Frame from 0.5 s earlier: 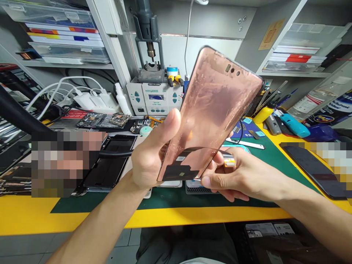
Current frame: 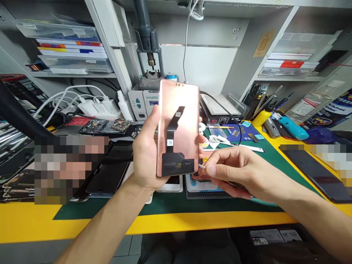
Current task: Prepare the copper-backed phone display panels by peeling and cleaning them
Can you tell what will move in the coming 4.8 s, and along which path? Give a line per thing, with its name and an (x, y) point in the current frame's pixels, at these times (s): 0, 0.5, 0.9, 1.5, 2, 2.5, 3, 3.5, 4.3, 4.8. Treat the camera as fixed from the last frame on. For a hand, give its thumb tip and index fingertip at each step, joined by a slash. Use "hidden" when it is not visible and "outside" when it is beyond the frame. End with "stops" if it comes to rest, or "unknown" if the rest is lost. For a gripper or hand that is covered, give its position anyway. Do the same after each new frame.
copper-backed display panel with black flex cable: (178, 128) (176, 135) (176, 136) (172, 135) (175, 137) (177, 137) (174, 134) (171, 134) (173, 135) (168, 134)
thin metal tweezers: (205, 168) (205, 170) (206, 171) (268, 108) (254, 113) (232, 125) (232, 128) (240, 121) (231, 128) (237, 117)
left hand: (160, 106)/(202, 114) (159, 112)/(192, 116) (161, 114)/(192, 114) (162, 112)/(184, 108) (165, 114)/(184, 109) (169, 114)/(188, 110) (165, 114)/(187, 114) (160, 113)/(183, 113) (164, 116)/(190, 118) (158, 113)/(186, 116)
right hand: (205, 169)/(210, 181) (208, 169)/(212, 182) (210, 171)/(213, 181) (272, 107)/(261, 101) (254, 116)/(247, 113) (239, 134)/(230, 129) (231, 137)/(231, 135) (240, 124)/(240, 127) (231, 136)/(234, 137) (241, 119)/(241, 123)

